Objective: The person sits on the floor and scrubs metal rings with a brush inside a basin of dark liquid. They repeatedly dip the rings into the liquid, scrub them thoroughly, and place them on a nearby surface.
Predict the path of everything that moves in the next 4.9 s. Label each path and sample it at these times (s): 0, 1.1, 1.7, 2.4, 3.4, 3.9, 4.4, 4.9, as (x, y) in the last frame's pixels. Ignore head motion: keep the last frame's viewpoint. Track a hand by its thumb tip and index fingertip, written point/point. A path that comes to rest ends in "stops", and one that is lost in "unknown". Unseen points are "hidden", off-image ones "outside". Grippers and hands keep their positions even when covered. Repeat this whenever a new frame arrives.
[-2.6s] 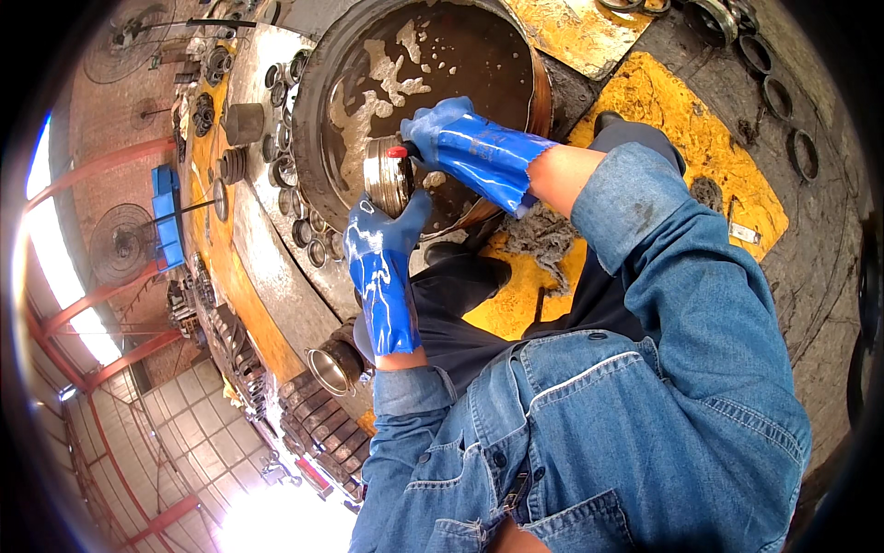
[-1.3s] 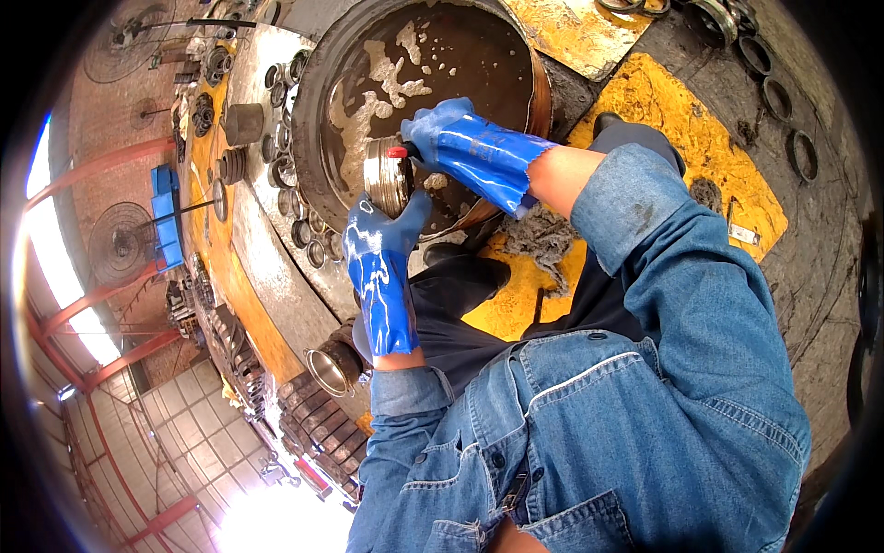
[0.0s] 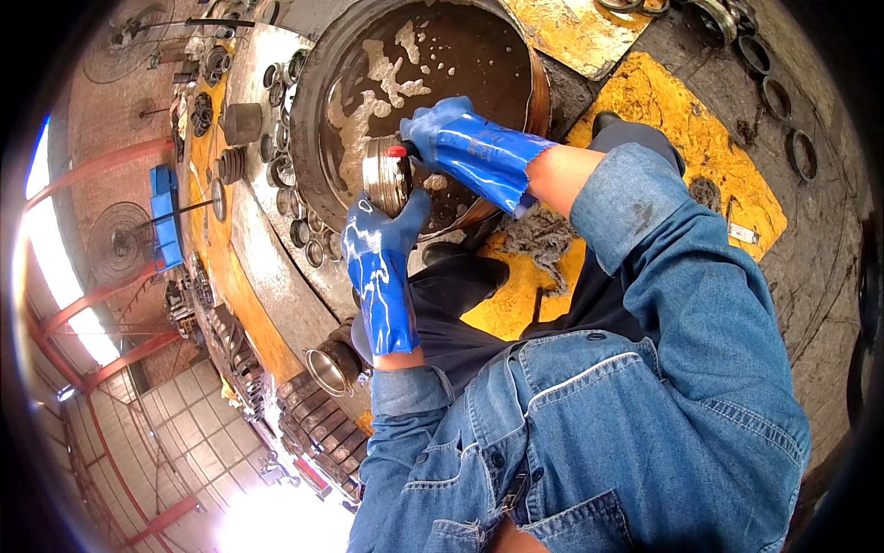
paintbrush with red-tipped black handle: (402, 151) (470, 121) (460, 76) (480, 35) (469, 36) (446, 59) (448, 118) (430, 141)
wide shiny steel ring: (387, 174) (338, 147) hidden hidden hidden hidden hidden hidden
grooved brass-tinted metal ring: hidden hidden hidden hidden hidden (400, 133) (432, 178) (422, 178)
left hand: (424, 198)/(396, 189) (346, 189)/(330, 180) (376, 162)/(359, 156) (475, 128)/(465, 114) (440, 107)/(438, 108) (365, 157)/(369, 157) (410, 196)/(411, 197) (438, 192)/(416, 194)
right hand: (419, 151)/(416, 138) (460, 128)/(467, 115) (433, 88)/(450, 85) (462, 17)/(481, 32) (448, 17)/(463, 31) (429, 46)/(446, 59) (430, 119)/(455, 114) (412, 145)/(432, 148)

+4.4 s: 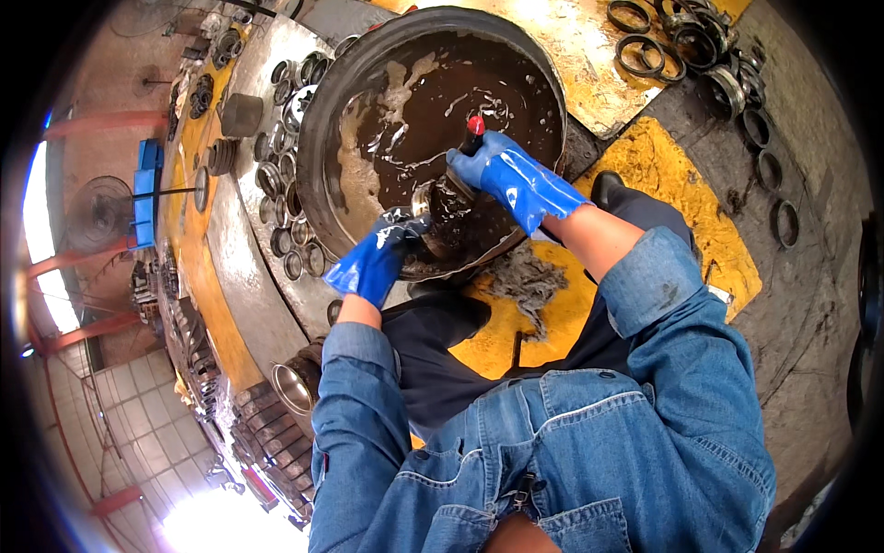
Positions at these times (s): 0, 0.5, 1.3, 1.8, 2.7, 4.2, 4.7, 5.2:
paintbrush with red-tipped black handle: (466, 158) (444, 178) (445, 164) (456, 167) (470, 230) (440, 216) (456, 186) (453, 205)
grooved brass-tinted metal ring: (435, 214) (426, 213) (433, 212) (434, 212) (435, 223) (414, 202) (427, 195) (418, 194)
left hand: (412, 228)/(411, 229) (441, 230)/(416, 227) (430, 230)/(432, 216) (431, 229)/(425, 217) (410, 207)/(416, 215) (399, 209)/(386, 210) (417, 206)/(400, 207) (405, 206)/(390, 206)
right hand: (449, 156)/(471, 155) (426, 179)/(443, 185) (426, 165)/(438, 171) (442, 162)/(462, 164) (459, 237)/(464, 230) (430, 208)/(418, 193) (431, 198)/(456, 191) (436, 209)/(453, 209)

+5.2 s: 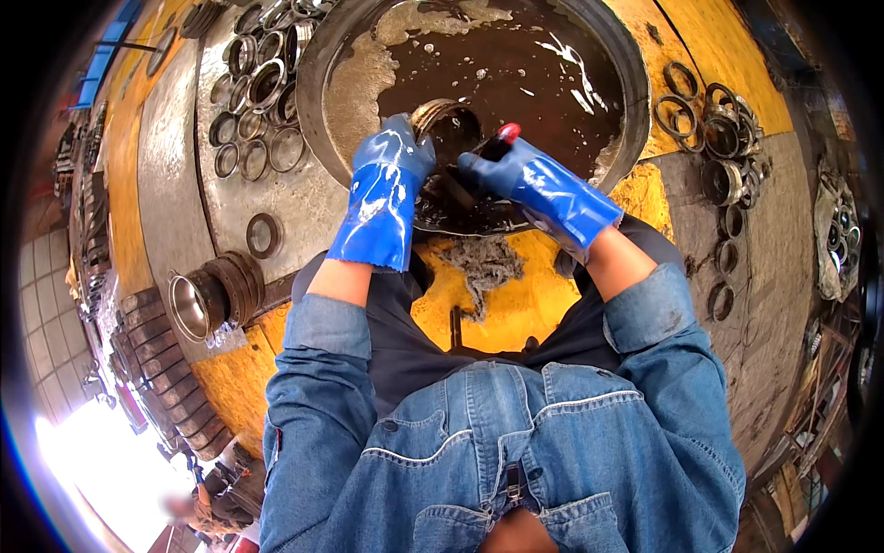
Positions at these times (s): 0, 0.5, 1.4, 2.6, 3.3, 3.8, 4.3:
paintbrush with red-tipped black handle: (479, 160) (476, 157) (473, 161) (455, 175) (478, 163) (478, 166) (465, 138)
grooved brass-tinted metal ring: (446, 131) (448, 140) (437, 133) (420, 178) (439, 179) (422, 152) (418, 151)
left hand: (427, 138)/(404, 130) (438, 143)/(409, 136) (423, 139)/(404, 129) (425, 140)/(417, 132) (443, 119)/(439, 136) (420, 159)/(391, 160) (406, 138)/(396, 152)
right hand: (462, 157)/(472, 164) (466, 153)/(479, 140) (467, 151)/(472, 139) (447, 183)/(459, 179) (467, 163)/(460, 173) (469, 154)/(457, 172) (459, 144)/(473, 133)

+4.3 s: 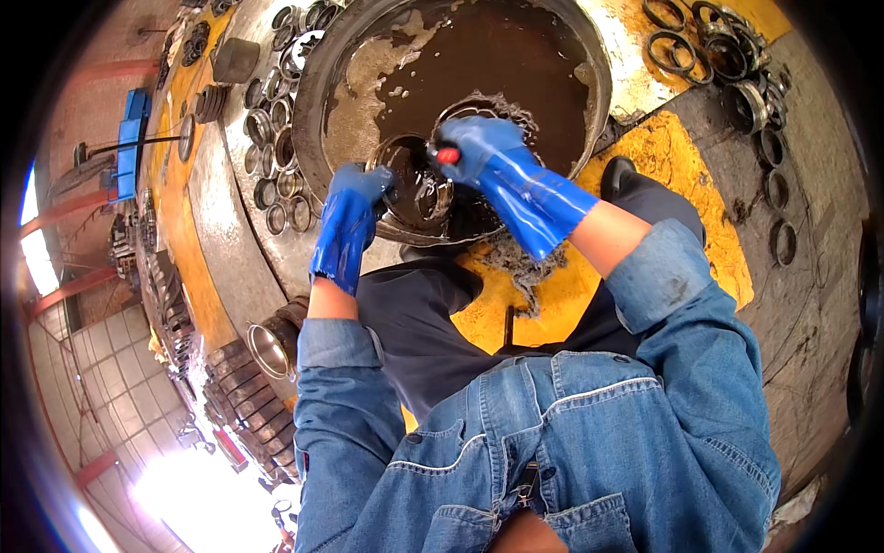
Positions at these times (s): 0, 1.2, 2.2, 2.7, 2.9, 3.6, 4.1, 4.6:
paintbrush with red-tipped black handle: (445, 152) (457, 168) (470, 164) (522, 111) (504, 110) (465, 131) (482, 118) (492, 105)
grooved brass-tinted metal ring: (407, 177) (421, 153) (433, 152) (457, 162) (455, 167) (446, 170) (451, 170) (458, 175)
left hand: (392, 170)/(390, 184) (415, 166)/(404, 166) (434, 167)/(419, 162) (454, 188)/(438, 166) (452, 195)/(438, 168) (454, 194)/(440, 171) (450, 197)/(434, 176) (454, 190)/(442, 169)
right hand: (440, 159)/(452, 145) (438, 170)/(453, 182) (454, 162)/(469, 173) (505, 115)/(527, 117) (486, 116)/(510, 118) (448, 130)/(464, 124) (466, 119)/(487, 117) (475, 92)/(497, 105)

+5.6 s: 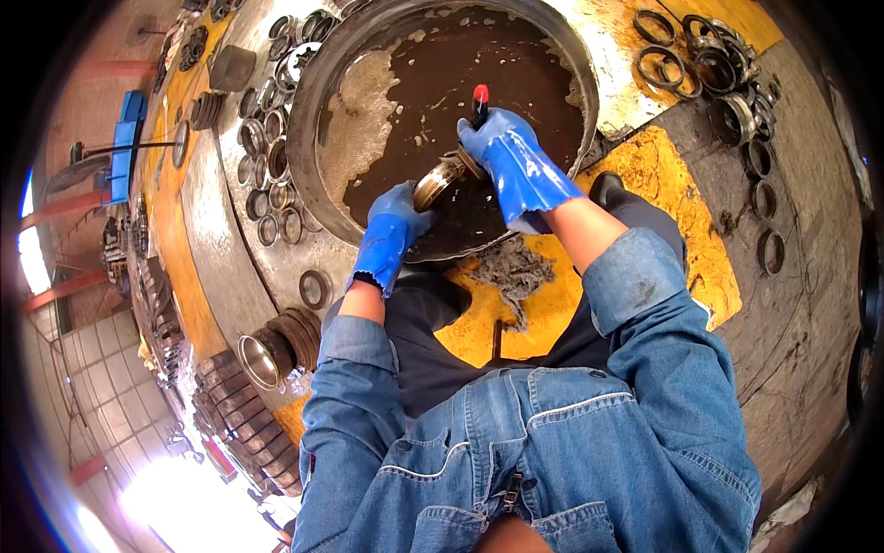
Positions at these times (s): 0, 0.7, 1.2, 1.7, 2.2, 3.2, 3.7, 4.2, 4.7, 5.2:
paintbrush with red-tipped black handle: (475, 131) (441, 159) (437, 153) (482, 137) (451, 165) (489, 137) (450, 153) (450, 155) (481, 137) (460, 154)
grooved brass-tinted metal ring: (439, 184) (418, 194) (418, 202) (424, 202) (430, 203) (447, 160) (415, 194) (424, 198) stops
left hand: (430, 214)/(416, 186) (426, 217)/(416, 197) (426, 219)/(415, 195) (452, 178)/(448, 171) (437, 218)/(427, 196) (449, 174)/(448, 165) (429, 222)/(410, 198) (427, 218)/(414, 187) (463, 179)/(463, 172) (434, 216)/(418, 189)
right hand: (458, 121)/(476, 131) (428, 152)/(445, 159) (421, 146)/(446, 158) (463, 130)/(484, 141) (436, 150)/(463, 161) (471, 132)/(492, 142) (434, 143)/(453, 167) (438, 144)/(455, 152) (470, 134)/(487, 139) (446, 142)/(466, 151)

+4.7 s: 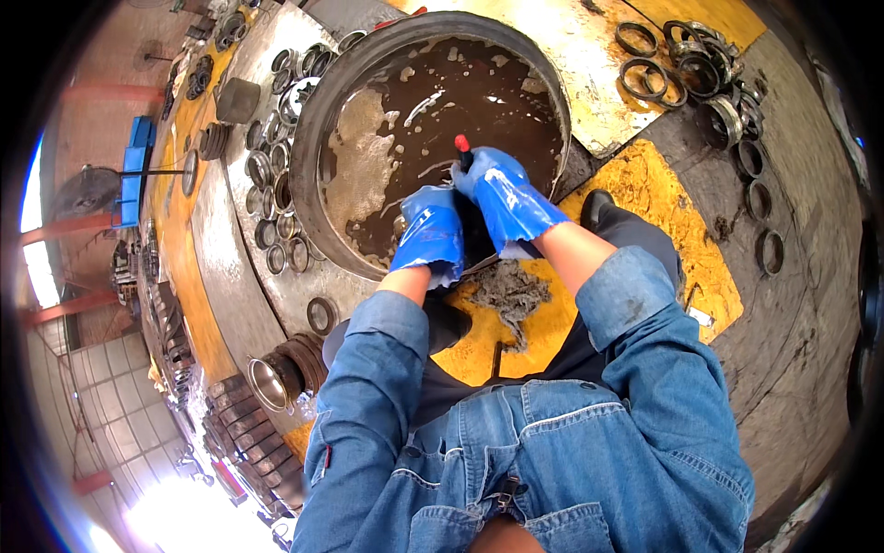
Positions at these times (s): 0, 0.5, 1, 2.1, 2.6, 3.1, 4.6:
paintbrush with red-tipped black handle: (466, 166) (445, 183) (460, 178) (469, 160) (436, 181) (439, 253) (443, 264)
left hand: (453, 207)/(453, 201) (428, 244)/(412, 218) (405, 217)/(413, 200) (406, 232)/(398, 227) (403, 204)/(418, 216) (414, 203)/(418, 221) (404, 224)/(398, 222)
right hand: (454, 164)/(471, 168) (431, 174)/(452, 180) (445, 181)/(461, 186) (454, 155)/(465, 168) (424, 179)/(435, 189) (442, 265)/(439, 256) (443, 270)/(442, 257)

